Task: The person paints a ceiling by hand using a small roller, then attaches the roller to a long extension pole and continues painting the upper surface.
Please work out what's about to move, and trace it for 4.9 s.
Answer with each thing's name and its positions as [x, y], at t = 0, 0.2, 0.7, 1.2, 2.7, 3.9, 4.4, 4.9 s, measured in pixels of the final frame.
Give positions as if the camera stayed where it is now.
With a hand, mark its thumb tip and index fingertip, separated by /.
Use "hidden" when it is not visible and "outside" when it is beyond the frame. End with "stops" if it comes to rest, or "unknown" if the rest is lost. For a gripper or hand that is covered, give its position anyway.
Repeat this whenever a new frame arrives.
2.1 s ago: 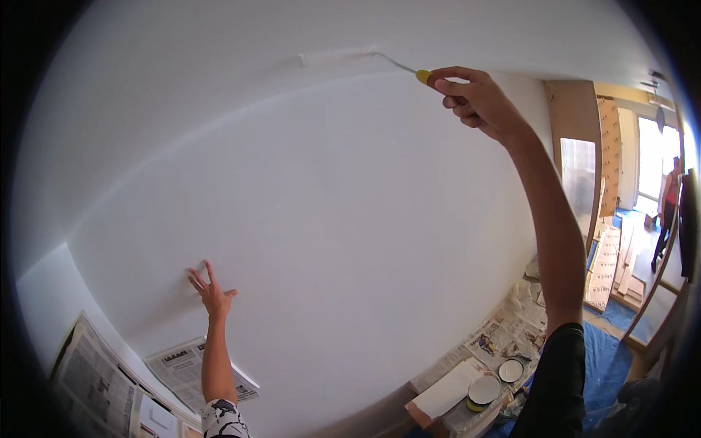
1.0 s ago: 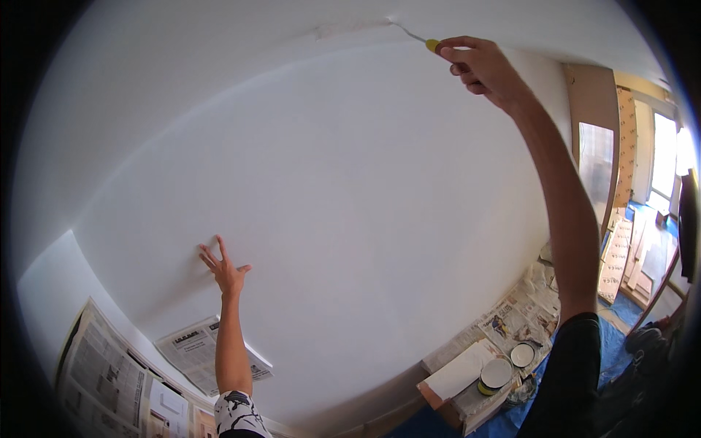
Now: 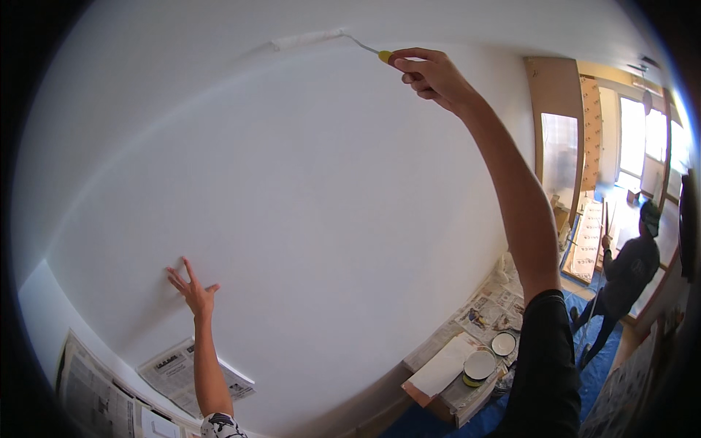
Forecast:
small paint roller with red and yellow handle: [353, 38] [388, 19] outside [388, 15] outside [324, 57] [339, 47] outside
right hand: [398, 63]/[391, 62] [453, 47]/[439, 46] [552, 32]/[530, 23] [455, 31]/[444, 33] [514, 36]/[495, 33] [353, 73]/[352, 73] [377, 66]/[372, 65] [519, 34]/[500, 32]

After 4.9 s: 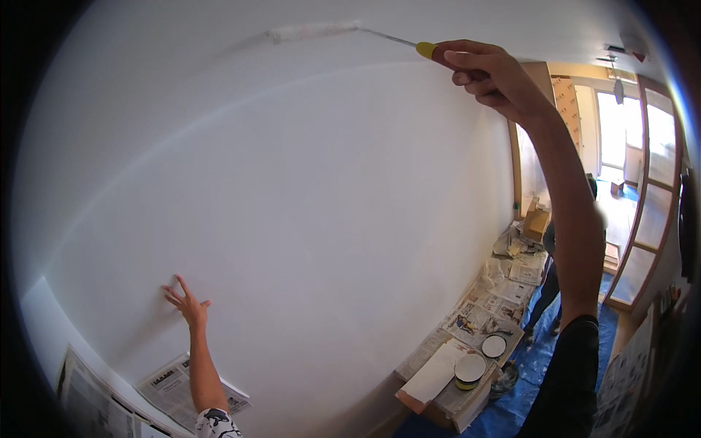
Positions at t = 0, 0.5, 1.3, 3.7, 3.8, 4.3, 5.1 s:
small paint roller with red and yellow handle: [380, 34] [366, 40] [304, 90] hidden hidden hidden hidden
right hand: [451, 56]/[437, 55] [430, 54]/[423, 61] [335, 107]/[332, 105] outside outside unknown

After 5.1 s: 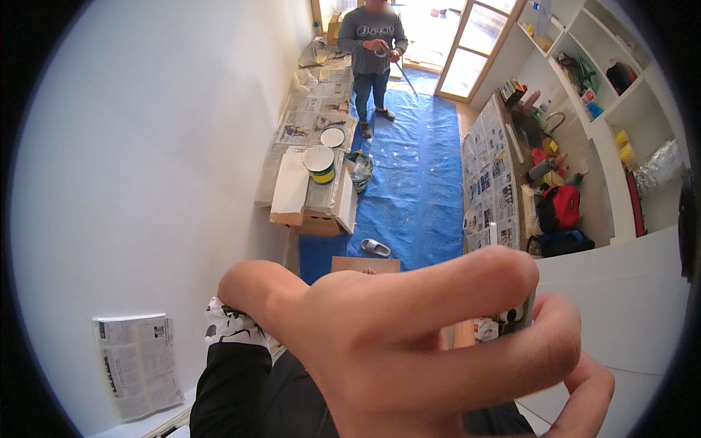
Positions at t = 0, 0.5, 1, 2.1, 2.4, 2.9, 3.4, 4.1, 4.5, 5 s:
small paint roller with red and yellow handle: [493, 235] [483, 240] [481, 283] [428, 236] [419, 229] [457, 259] [453, 235] [394, 202] [383, 206] [400, 211]
left hand: [543, 354]/[561, 381] [483, 346]/[519, 370] [424, 311]/[360, 339] [247, 260]/[239, 250] [191, 204]/[145, 200] unknown
right hand: [477, 278]/[473, 281] [470, 284]/[468, 286] [463, 299]/[462, 302] [421, 261]/[422, 264] [418, 261]/[421, 262] [436, 291]/[441, 290] [444, 277]/[445, 279] [401, 234]/[404, 235] [392, 236]/[394, 237] [406, 237]/[410, 239]

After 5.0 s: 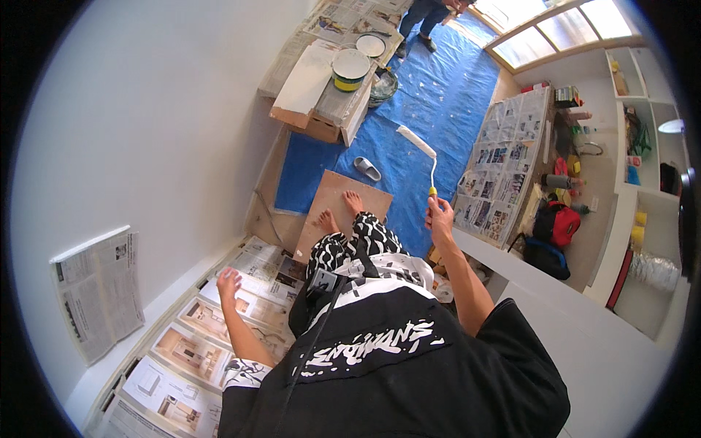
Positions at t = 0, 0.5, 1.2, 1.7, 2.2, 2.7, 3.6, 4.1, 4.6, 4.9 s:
small paint roller with red and yellow handle: [434, 166] [422, 158] [345, 138] [370, 150] [396, 164] [425, 155] [423, 136] [442, 117] [432, 111] [424, 115]
left hand: [233, 271]/[230, 267] [265, 316]/[262, 314] [251, 306]/[246, 303] [270, 239]/[264, 235] [320, 275]/[315, 274] [403, 292]/[403, 291] [371, 252]/[369, 252] [370, 245]/[370, 244] [391, 244]/[391, 243] [400, 244]/[400, 244]
right hand: [430, 198]/[431, 200] [428, 184]/[430, 187] [377, 158]/[376, 151] [319, 138]/[315, 132] [408, 172]/[402, 168] [439, 171]/[439, 173] [431, 161]/[431, 163] [447, 142]/[446, 144] [445, 130]/[440, 131] [440, 135]/[437, 136]

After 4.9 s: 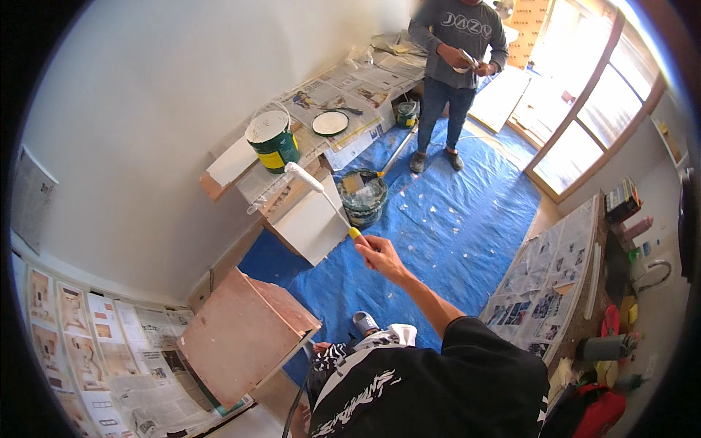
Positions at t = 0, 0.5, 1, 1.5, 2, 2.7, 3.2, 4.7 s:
small paint roller with red and yellow handle: [330, 201] [305, 200] [301, 209] [280, 208] [299, 217] [304, 112] [299, 104] [316, 96]
left hand: [300, 402]/[304, 402] [304, 402]/[308, 401] [297, 405]/[297, 403] [305, 410]/[306, 409] [283, 394]/[282, 390] [228, 283]/[227, 278] [215, 232]/[214, 228] [216, 264]/[219, 261]
right hand: [357, 245]/[356, 248] [337, 247]/[335, 246] [335, 250]/[331, 248] [324, 254]/[322, 248] [338, 273]/[336, 261] [330, 164]/[333, 170] [331, 143]/[332, 143] [334, 136]/[332, 134]

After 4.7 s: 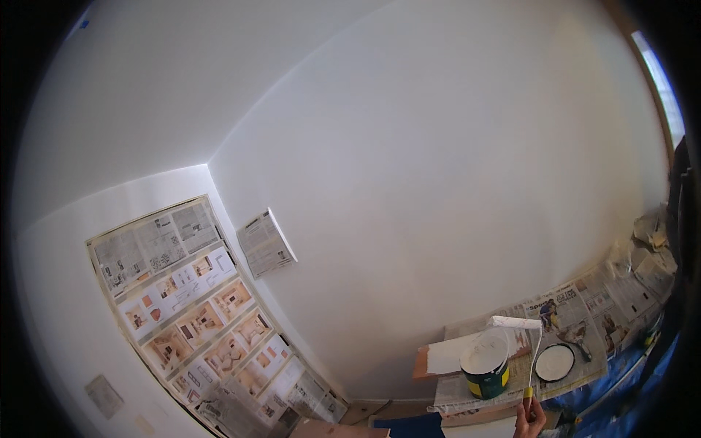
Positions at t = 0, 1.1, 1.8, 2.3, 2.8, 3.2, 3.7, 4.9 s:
small paint roller with red and yellow handle: [537, 348] [565, 341] [582, 374] [616, 362] [644, 327] [638, 329] [606, 295] [564, 285]
green paint can with yellow label: [485, 365] [485, 365] [487, 364] [490, 348] [540, 302] [552, 296] stops
left hand: [353, 428]/[357, 428] [411, 415]/[415, 418] [514, 336]/[503, 338] [509, 308]/[499, 316] [540, 270]/[531, 278] [556, 268]/[550, 274] [544, 266]/[541, 266] [383, 437]/[385, 437]
right hand: [522, 407]/[526, 400] [538, 404]/[552, 394] outside/[542, 434] [563, 419]/[577, 417] [608, 386]/[620, 380] [608, 386]/[618, 380] [592, 354]/[601, 344] [572, 287]/[577, 289]

